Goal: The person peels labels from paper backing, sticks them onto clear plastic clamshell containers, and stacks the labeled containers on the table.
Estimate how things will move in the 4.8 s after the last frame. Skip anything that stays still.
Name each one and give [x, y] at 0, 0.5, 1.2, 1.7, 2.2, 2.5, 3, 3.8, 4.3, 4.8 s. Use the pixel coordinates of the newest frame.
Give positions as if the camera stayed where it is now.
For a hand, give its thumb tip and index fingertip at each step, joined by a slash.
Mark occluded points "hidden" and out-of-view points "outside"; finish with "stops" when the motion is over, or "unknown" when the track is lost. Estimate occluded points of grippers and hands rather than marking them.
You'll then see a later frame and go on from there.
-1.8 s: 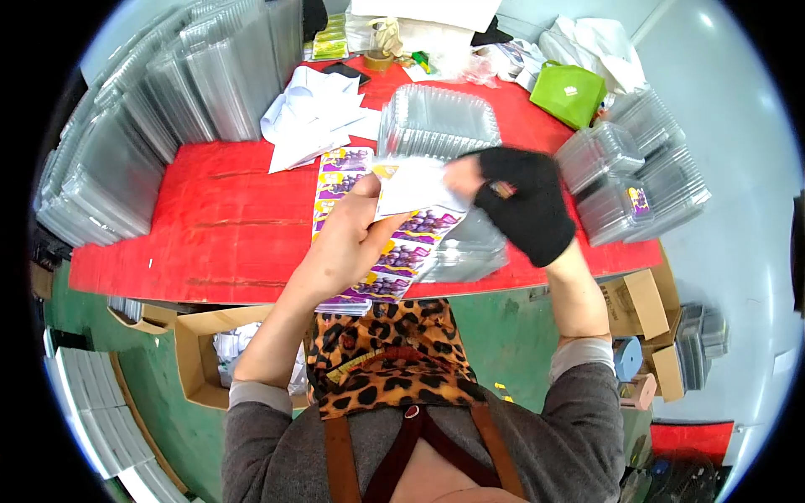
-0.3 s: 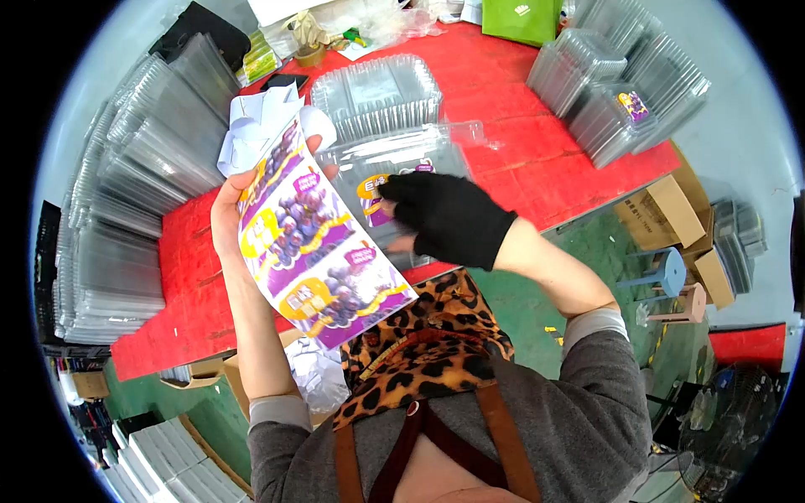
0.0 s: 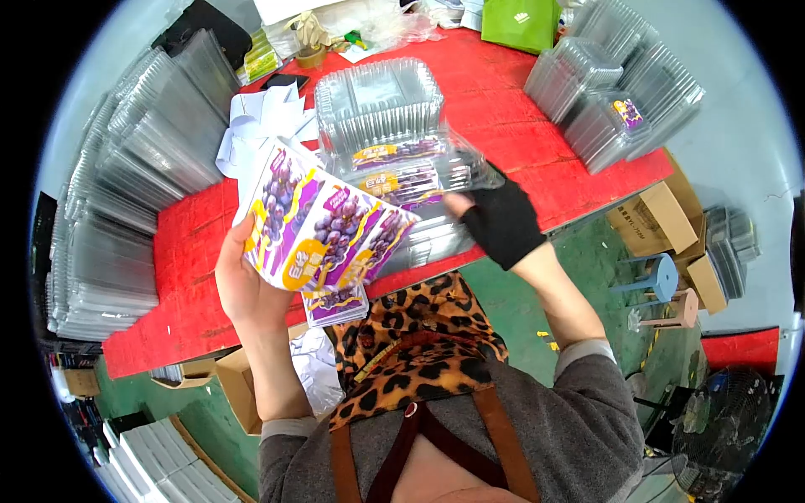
grape label backing sheet: [321, 226] [330, 262] [314, 217] [325, 232] [317, 202] [326, 163] [218, 84] [265, 112] [278, 128] [305, 188]
purple grape label: hidden hidden hidden [333, 184] [345, 178] [516, 34] [415, 201] [401, 191] [407, 188] hidden
nested clear clamshell containers: [396, 157] [401, 161] [400, 154] [329, 115] [329, 115] [341, 127] [359, 147] [360, 144] [378, 152] [401, 154]
left hand: [251, 215]/[283, 181] [257, 256]/[290, 220] [266, 229]/[287, 196] [296, 197]/[314, 190] [347, 225]/[352, 208] [322, 215]/[330, 191] [211, 147]/[244, 101] [225, 151]/[256, 113] [230, 162]/[262, 124] [234, 196]/[271, 163]
right hand: [449, 209]/[455, 188] [496, 213]/[499, 211] [521, 178]/[505, 175] [368, 240]/[331, 201] [373, 211]/[348, 187] [543, 84]/[521, 66] [438, 225]/[416, 208] [397, 242]/[384, 201] [489, 201]/[489, 196] [522, 164]/[493, 161]

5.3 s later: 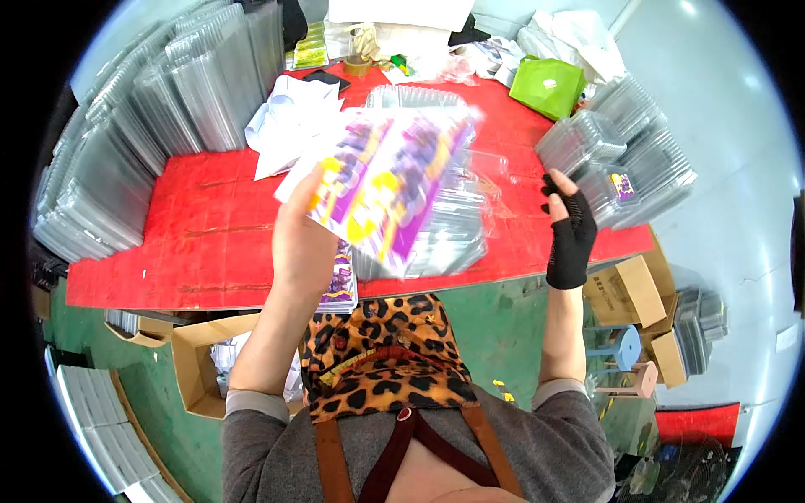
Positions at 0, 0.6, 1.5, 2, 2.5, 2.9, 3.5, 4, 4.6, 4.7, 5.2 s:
grape label backing sheet: [377, 179] [345, 180] [296, 107] [330, 113] [331, 117] [335, 119] [338, 127] [321, 166] [348, 180] [354, 180] [339, 188]
purple grape label: [409, 186] [350, 180] [503, 277] [402, 200] [407, 198] [407, 196] [416, 198] [418, 176] hidden hidden hidden
purple grape label: hidden hidden [353, 125] [332, 114] [334, 117] [337, 119] [340, 127] [325, 166] [361, 182] [370, 181] [384, 214]
nested clear clamshell containers: [453, 170] [453, 170] [419, 145] [413, 149] [412, 146] [415, 147] [425, 157] [425, 162] [426, 162] [433, 160] [376, 117]
left hand: [316, 174]/[345, 157] [349, 199]/[375, 181] [305, 126]/[350, 118] [299, 117]/[355, 110] [299, 118]/[357, 114] [303, 120]/[358, 117] [306, 129]/[357, 127] [288, 169]/[317, 159] [314, 186]/[333, 163] [328, 183]/[340, 162] [365, 208]/[374, 191]
right hand: [549, 199]/[552, 175] [396, 219]/[388, 176] [538, 267]/[529, 249] [438, 226]/[423, 205] [435, 226]/[422, 206] [410, 238]/[403, 207] [494, 228]/[494, 231] [528, 211]/[507, 203] [518, 218]/[496, 204] [518, 218]/[501, 203] [439, 215]/[406, 189]

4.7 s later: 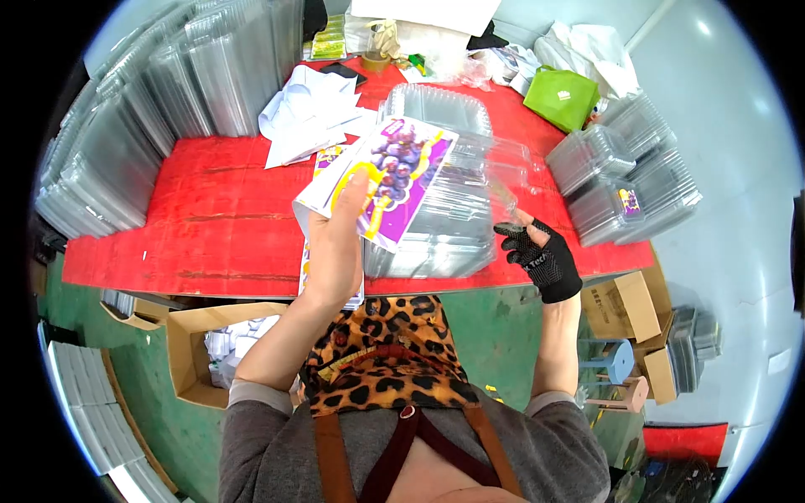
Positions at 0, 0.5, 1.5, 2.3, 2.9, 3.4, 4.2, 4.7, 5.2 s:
grape label backing sheet: [380, 176] [367, 183] [366, 152] [372, 141] [373, 137] [370, 136] [372, 145] [366, 159] [369, 154]
purple grape label: [396, 179] [410, 213] [422, 169] [436, 169] [437, 164] [434, 163] [441, 161] [420, 171] [423, 167]
nested clear clamshell containers: [455, 163] [435, 111] stops
left hand: [354, 177]/[366, 156] [392, 205]/[401, 190] [409, 223]/[413, 211] [414, 220]/[415, 211] [421, 220]/[420, 212] [418, 218]/[416, 211] [421, 223]/[422, 217] [414, 216]/[419, 205] [415, 217]/[421, 217]
right hand: [532, 226]/[515, 210] [463, 218]/[437, 191] [435, 222]/[430, 198] [448, 200]/[453, 185] [442, 225]/[451, 215] [443, 218]/[442, 200] [457, 187]/[460, 183] [442, 210]/[438, 186] [449, 204]/[450, 190]

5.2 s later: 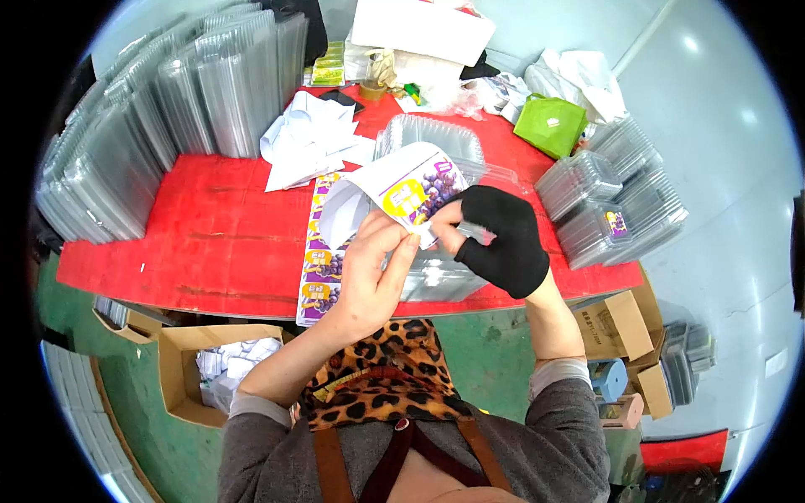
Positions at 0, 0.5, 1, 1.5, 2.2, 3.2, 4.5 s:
grape label backing sheet: [375, 182] [371, 202] [354, 192] [341, 153] [323, 160] [353, 150] [247, 184]
purple grape label: [424, 195] [398, 210] [592, 155] [431, 240] [425, 236] [438, 231] [446, 215]
nested clear clamshell containers: [443, 143] [443, 143] [443, 143] [434, 198] [424, 200] [433, 193] [432, 195]
left hand: [416, 241]/[421, 241] [412, 239]/[416, 222] [387, 212]/[398, 199] [332, 169]/[381, 159] [335, 164]/[385, 163] [342, 175]/[385, 171] [350, 158]/[358, 127]
right hand: [447, 229]/[448, 217] [430, 215]/[426, 207] [575, 201]/[560, 205] [440, 271]/[436, 253] [442, 259]/[434, 242] [504, 257]/[497, 252] [523, 221]/[483, 227]

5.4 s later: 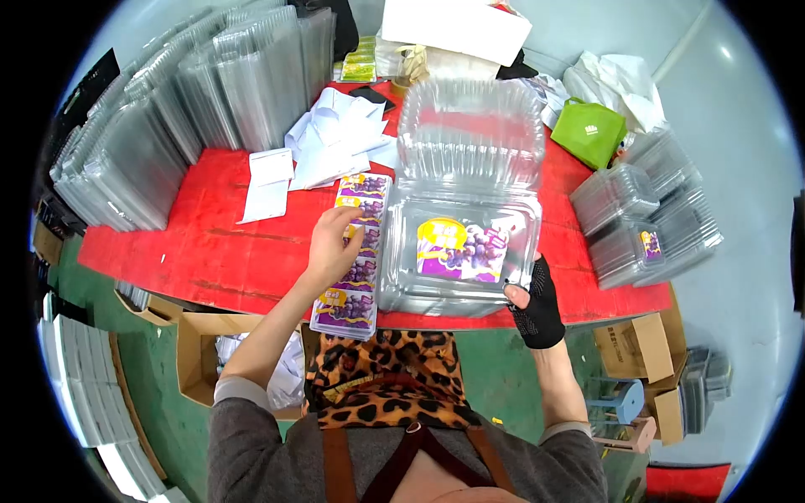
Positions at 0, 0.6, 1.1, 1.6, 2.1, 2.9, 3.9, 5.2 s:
purple grape label: [462, 250] [550, 268] [543, 271] [570, 259] [662, 224] hidden [650, 242] [650, 242]
nested clear clamshell containers: [465, 199] [545, 243] [533, 246] [564, 235] [647, 204] [630, 210] [621, 226] [621, 226]
pile of white backing papers: [337, 138] [337, 138] [337, 138] [337, 138] [337, 138] [337, 138] [337, 138] [306, 162]
left hand: [364, 231]/[359, 211] [372, 253]/[357, 214] [377, 248]/[354, 210] [373, 243]/[355, 209] [371, 244]/[356, 211] [369, 248]/[355, 211] [303, 214]/[279, 193] [292, 179]/[253, 166]
right hand: [515, 290]/[518, 245] [577, 278]/[569, 277] [573, 281]/[569, 279] [607, 267]/[614, 259] [682, 230]/[681, 234] [644, 217]/[648, 217] [530, 241]/[536, 216] [311, 151]/[318, 146]

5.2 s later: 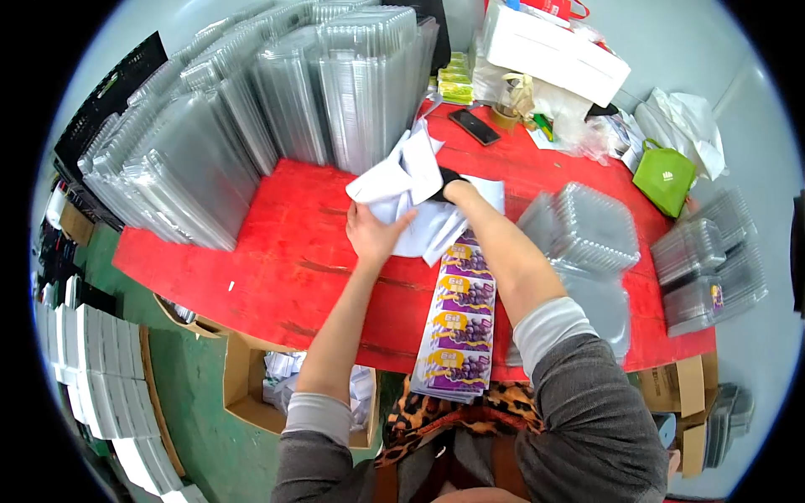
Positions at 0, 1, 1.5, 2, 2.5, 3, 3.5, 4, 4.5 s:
pile of white backing papers: [405, 189] [220, 382] [303, 388] stops
white backing sheet: [484, 197] [484, 197] [428, 173] [430, 167] [348, 249] [342, 409] [306, 405] hidden hidden
left hand: [410, 216]/[358, 192] [214, 390]/[217, 383] [265, 386]/[260, 401] [294, 403]/[298, 407] [307, 381]/[322, 374] [330, 414]/[333, 411] [319, 412]/[324, 413] [319, 387]/[315, 378] [450, 273]/[426, 267]
right hand: [420, 180]/[425, 174] [336, 236]/[328, 229] [451, 166]/[448, 165] [439, 179]/[448, 150] [364, 277]/[358, 272] [412, 408]/[376, 408] [532, 395]/[504, 373] [568, 395]/[556, 374] [599, 417]/[597, 398]

